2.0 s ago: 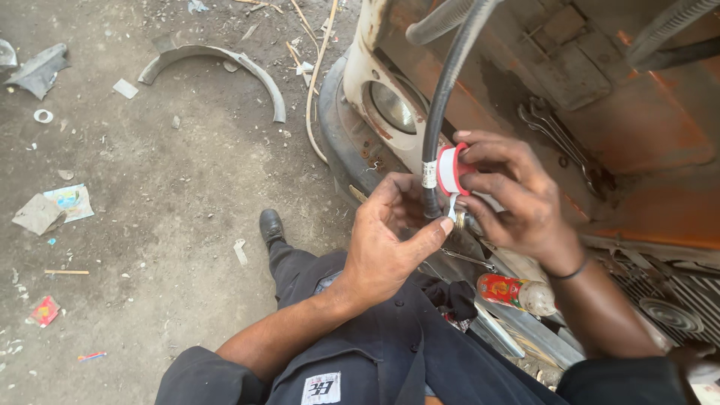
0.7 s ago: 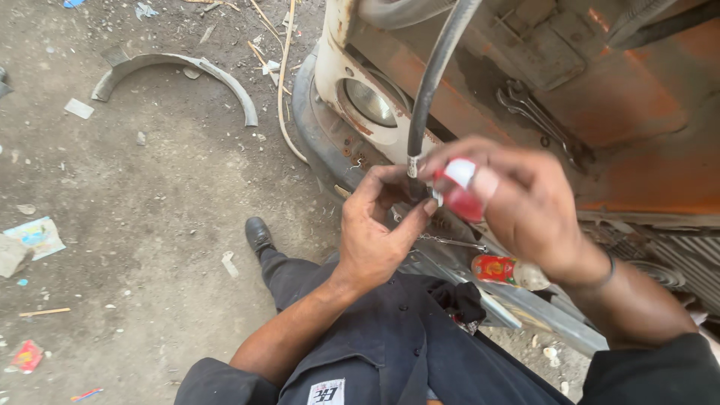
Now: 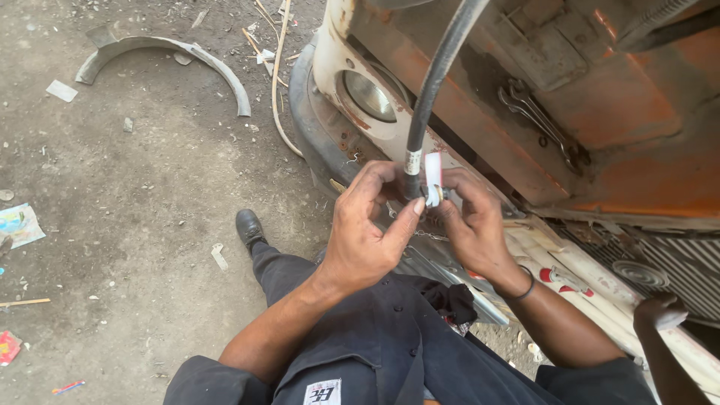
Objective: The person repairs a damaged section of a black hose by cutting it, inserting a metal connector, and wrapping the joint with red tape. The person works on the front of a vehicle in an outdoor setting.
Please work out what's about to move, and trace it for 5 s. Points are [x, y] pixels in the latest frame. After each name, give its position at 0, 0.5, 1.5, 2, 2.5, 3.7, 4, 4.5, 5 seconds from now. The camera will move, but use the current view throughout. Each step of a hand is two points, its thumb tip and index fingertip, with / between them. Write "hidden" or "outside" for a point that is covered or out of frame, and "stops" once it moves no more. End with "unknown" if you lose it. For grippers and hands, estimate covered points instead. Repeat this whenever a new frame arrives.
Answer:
black hose with metal fitting: [429, 90] [420, 103] [428, 104] [414, 97] [431, 95] [423, 97] [413, 93] [402, 86] [422, 90]
red spool of white tape: [433, 171] [445, 253] [421, 217] [438, 252] [459, 215] [421, 178] [404, 186] [421, 252] [456, 173]
left hand: [419, 204]/[412, 175] [413, 192]/[405, 166] [412, 206]/[402, 182] [408, 199]/[399, 173] [419, 209]/[412, 184] [412, 219]/[405, 190] [405, 213]/[399, 183] [399, 184]/[388, 159] [414, 201]/[406, 179]
right hand: [436, 205]/[430, 189] [453, 271]/[436, 265] [423, 233]/[412, 224] [446, 270]/[434, 274] [483, 212]/[445, 224] [423, 218]/[409, 194] [404, 214]/[398, 206] [426, 268]/[414, 266] [484, 175]/[437, 164]

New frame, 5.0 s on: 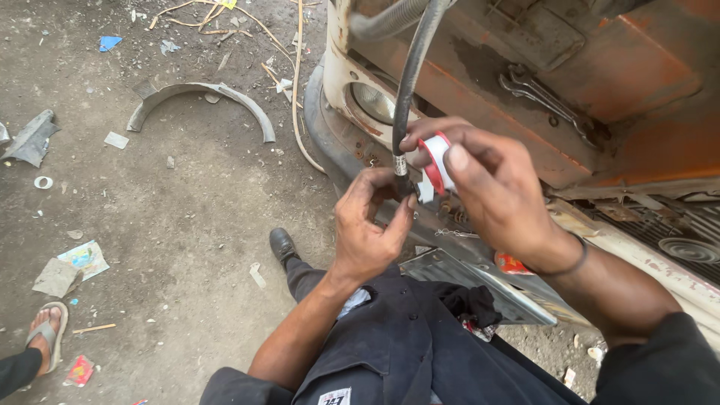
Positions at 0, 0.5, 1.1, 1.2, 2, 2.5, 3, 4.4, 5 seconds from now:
black hose with metal fitting: [405, 90] [418, 82] [407, 87] [401, 90] [395, 89] [422, 85] [428, 87] [402, 85] [432, 84]
red spool of white tape: [439, 163] [428, 141] [412, 171] [409, 175] [436, 237] [455, 167] [450, 159] [438, 230] [445, 174]
left hand: [411, 197]/[400, 177] [417, 211]/[409, 188] [405, 205]/[395, 177] [402, 201]/[393, 176] [405, 185]/[394, 165] [424, 203]/[416, 181] [424, 210]/[417, 187] [411, 185]/[400, 163] [427, 200]/[417, 179]
right hand: [462, 160]/[422, 157] [507, 125]/[403, 131] [416, 204]/[397, 181] [411, 206]/[400, 189] [439, 257]/[424, 248] [489, 147]/[437, 169] [545, 158]/[437, 146] [444, 248]/[430, 246] [464, 159]/[427, 161]

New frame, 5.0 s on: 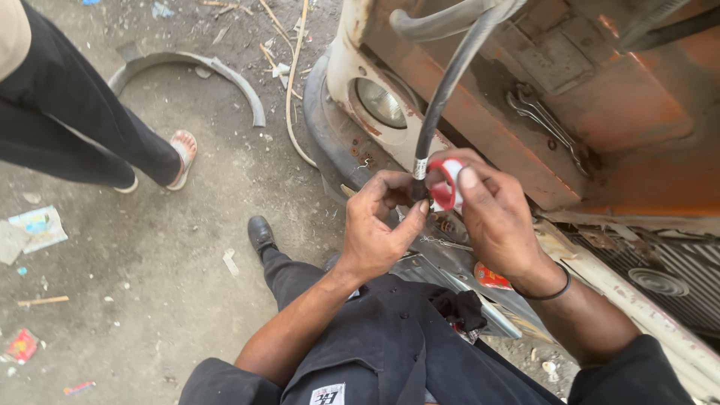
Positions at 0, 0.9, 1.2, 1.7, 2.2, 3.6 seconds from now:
black hose with metal fitting: [442, 94] [427, 96] [402, 74] [388, 47] [379, 17] [434, 32]
red spool of white tape: [447, 183] [421, 184] [424, 180] [434, 176] [419, 181] [502, 81]
left hand: [426, 208]/[417, 186] [415, 200]/[409, 175] [414, 197]/[408, 167] [431, 189]/[420, 156] [411, 139]/[399, 119] [435, 154]/[430, 142]
right hand: [468, 171]/[429, 169] [420, 210]/[417, 208] [422, 209]/[421, 204] [421, 197]/[428, 190] [424, 195]/[425, 192] [448, 175]/[453, 154]

